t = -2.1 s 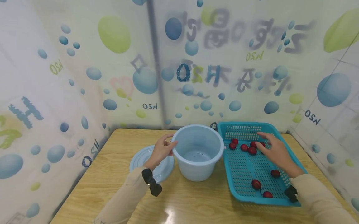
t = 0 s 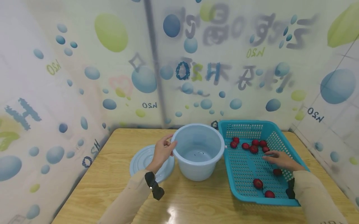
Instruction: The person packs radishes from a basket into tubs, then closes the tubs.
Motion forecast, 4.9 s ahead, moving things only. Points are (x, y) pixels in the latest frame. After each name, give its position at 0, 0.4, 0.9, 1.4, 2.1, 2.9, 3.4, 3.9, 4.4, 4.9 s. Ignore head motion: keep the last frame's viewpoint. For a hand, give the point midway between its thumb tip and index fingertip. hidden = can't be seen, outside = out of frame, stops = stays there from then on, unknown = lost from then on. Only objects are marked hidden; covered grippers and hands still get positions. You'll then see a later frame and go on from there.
right hand: (262, 156) (264, 155) (263, 160) (270, 164) (271, 171) (271, 171) (273, 174) (271, 175) stops

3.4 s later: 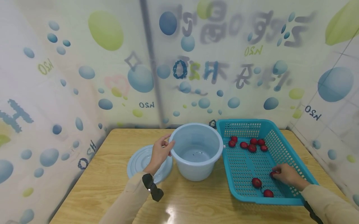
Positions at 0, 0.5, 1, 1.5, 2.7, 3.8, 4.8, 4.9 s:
dark red radish: (273, 174) (273, 176) (272, 176) (272, 177) (260, 161) (208, 136) (189, 133) (189, 134)
right hand: (271, 173) (270, 174) (269, 175) (268, 177) (255, 160) (203, 136) (184, 133) (184, 135)

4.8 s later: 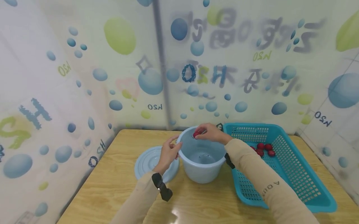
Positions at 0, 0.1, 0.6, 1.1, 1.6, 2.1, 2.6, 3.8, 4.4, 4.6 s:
dark red radish: (197, 134) (196, 136) (193, 146) (194, 150) (197, 154) hidden hidden hidden hidden hidden
right hand: (192, 135) (191, 137) (189, 146) (190, 152) (192, 156) (195, 155) (195, 141) (255, 167) (255, 179) (255, 180)

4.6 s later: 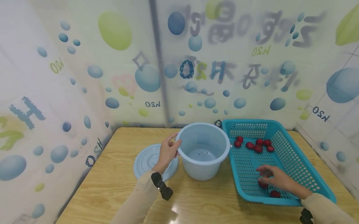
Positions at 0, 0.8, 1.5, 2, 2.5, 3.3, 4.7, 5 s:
round red radish: (263, 184) (263, 182) (261, 181) (260, 176) (260, 165) (224, 138) (194, 140) (193, 143)
right hand: (255, 176) (256, 182) (257, 181) (256, 175) (256, 163) (221, 137) (190, 139) (189, 141)

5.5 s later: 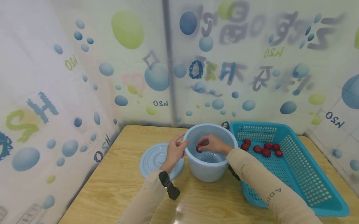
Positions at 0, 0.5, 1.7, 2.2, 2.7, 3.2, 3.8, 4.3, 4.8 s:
round red radish: (200, 148) (202, 153) (196, 156) stops
right hand: (195, 146) (198, 152) (199, 141) (239, 143) (269, 173) (275, 188) (273, 190) (273, 194) (274, 197)

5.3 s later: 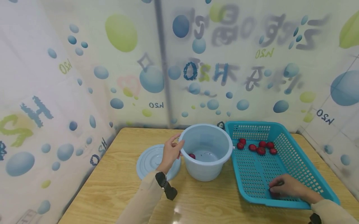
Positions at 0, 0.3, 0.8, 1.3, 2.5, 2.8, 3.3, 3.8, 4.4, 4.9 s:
oval red radish: (275, 193) (272, 183) (268, 171) (258, 156) (210, 138) (203, 139) (196, 146) (193, 147) (195, 154) (198, 158)
right hand: (268, 189) (266, 180) (264, 168) (255, 153) (206, 136) (199, 138) (192, 144) (189, 145) (190, 152) (193, 155)

